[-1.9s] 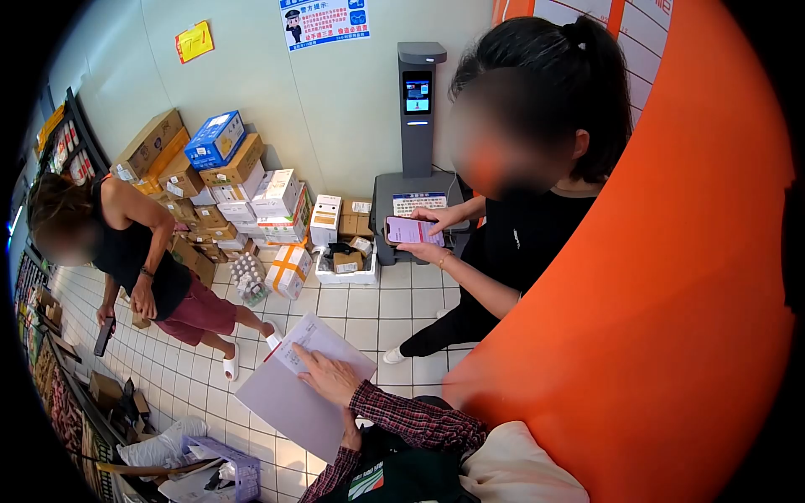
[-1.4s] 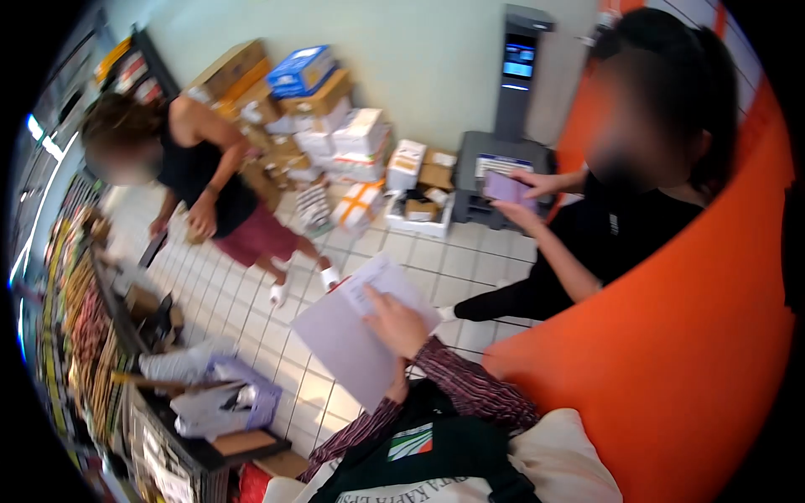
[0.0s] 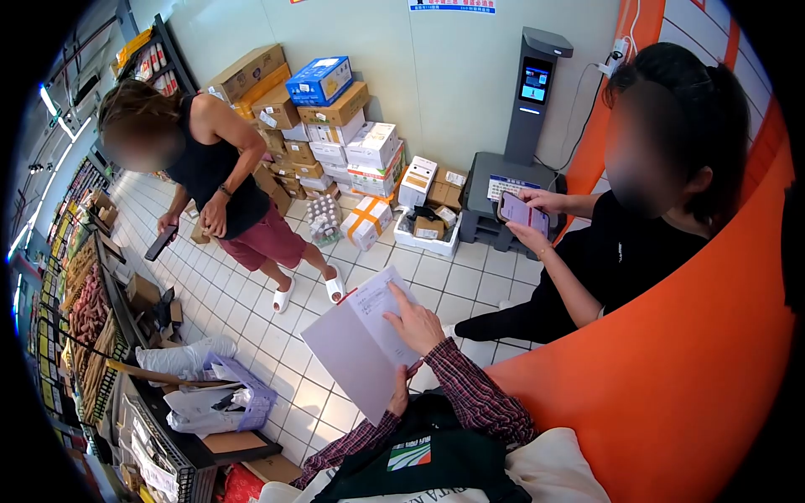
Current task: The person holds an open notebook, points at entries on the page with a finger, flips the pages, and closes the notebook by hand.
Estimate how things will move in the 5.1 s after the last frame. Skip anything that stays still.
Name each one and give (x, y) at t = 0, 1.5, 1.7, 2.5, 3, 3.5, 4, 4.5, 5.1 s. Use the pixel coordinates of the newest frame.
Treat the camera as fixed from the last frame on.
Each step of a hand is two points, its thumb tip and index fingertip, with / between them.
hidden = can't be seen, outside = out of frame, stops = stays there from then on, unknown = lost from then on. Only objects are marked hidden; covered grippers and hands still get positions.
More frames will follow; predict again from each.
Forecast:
right hand: (388, 315)/(396, 283) (426, 308)/(418, 314) (422, 311)/(415, 317) stops

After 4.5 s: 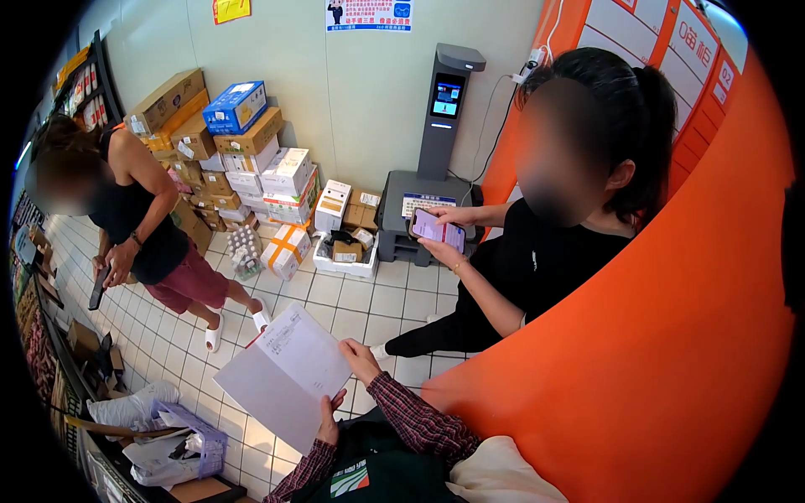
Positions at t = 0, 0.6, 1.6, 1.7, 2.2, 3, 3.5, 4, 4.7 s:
white notebook with red cover: (284, 375) (292, 379) hidden hidden hidden (305, 376) stops
right hand: (340, 344)/(339, 347) (343, 343)/(340, 347) (307, 359)/(297, 339) (308, 359)/(298, 338) (308, 359)/(302, 335) (312, 355)/(307, 332) (310, 358)/(304, 337) (313, 355)/(308, 331) (315, 351)/(313, 338)

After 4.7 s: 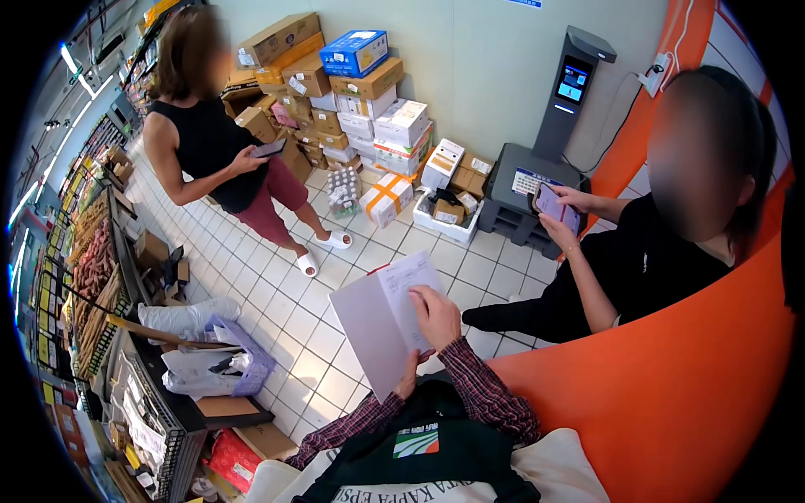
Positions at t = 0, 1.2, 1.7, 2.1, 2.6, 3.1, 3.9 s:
right hand: (414, 298)/(416, 285) (412, 305)/(411, 282) (412, 305)/(411, 280) (414, 305)/(416, 280) (427, 296)/(432, 286) (427, 293)/(435, 304) (417, 304)/(420, 281)

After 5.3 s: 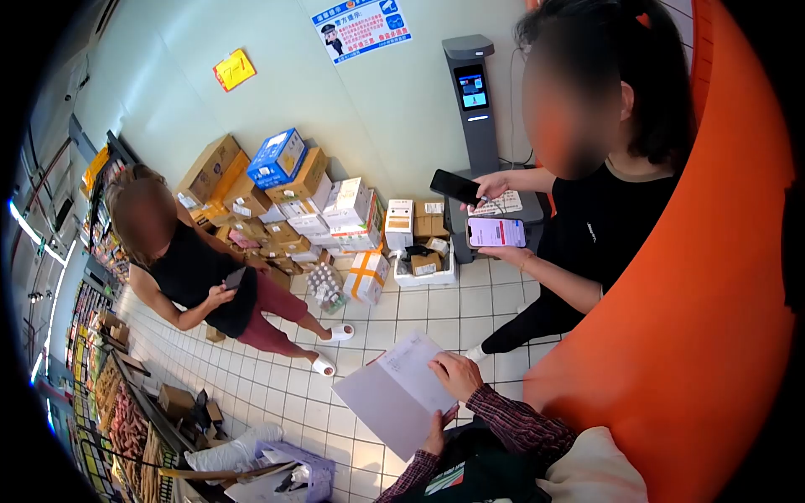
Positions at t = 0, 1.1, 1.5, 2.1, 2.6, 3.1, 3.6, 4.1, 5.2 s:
white notebook with red cover: (398, 395) (383, 427) (383, 430) (382, 430) (380, 428) (381, 424) (382, 419) (380, 419) (377, 414)
left hand: (438, 411)/(446, 406) (410, 443)/(421, 433) (409, 447)/(418, 437) (409, 447)/(417, 437) (408, 445)/(417, 435) (408, 444)/(418, 434) (412, 441)/(420, 432) (411, 442)/(424, 437) (406, 437)/(424, 430)
right hand: (432, 364)/(436, 363) (419, 380)/(417, 380) (418, 384)/(416, 385) (417, 383)/(415, 385) (418, 381)/(416, 384) (421, 379)/(418, 382) (423, 375)/(420, 379) (423, 377)/(423, 378) (444, 281)/(445, 260)

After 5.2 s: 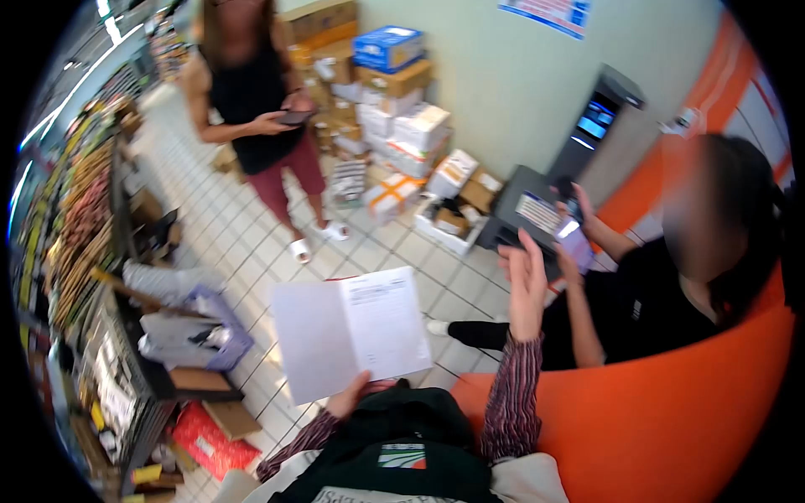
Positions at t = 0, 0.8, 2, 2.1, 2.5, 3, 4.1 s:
right hand: (513, 256)/(520, 238) (416, 323)/(411, 324) (412, 325)/(410, 327) (412, 325)/(409, 327) (412, 326)/(409, 329) (415, 325)/(410, 329) (419, 324)/(417, 326)

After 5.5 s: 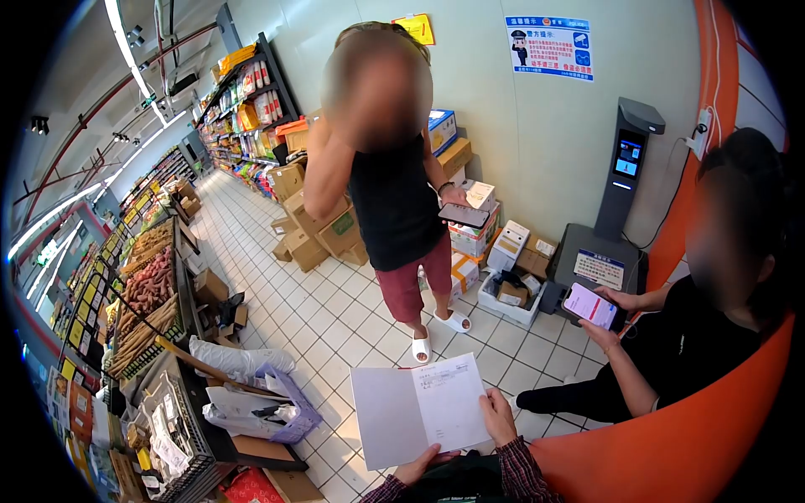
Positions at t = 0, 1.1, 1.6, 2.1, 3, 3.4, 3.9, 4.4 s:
white notebook with red cover: (420, 410) (412, 408) (409, 413) (405, 422) (397, 424) (398, 425) (402, 427) (402, 431)
left hand: (436, 444)/(442, 438) (429, 446)/(437, 444) (429, 447)/(437, 444) (427, 454)/(433, 444) (416, 452)/(426, 449) (416, 453)/(426, 448) (419, 457)/(428, 454) (419, 460)/(427, 455)
right hand: (482, 397)/(482, 399) (476, 397)/(476, 398) (472, 399)/(473, 401) (469, 402)/(466, 406) (474, 395)/(471, 395) stops

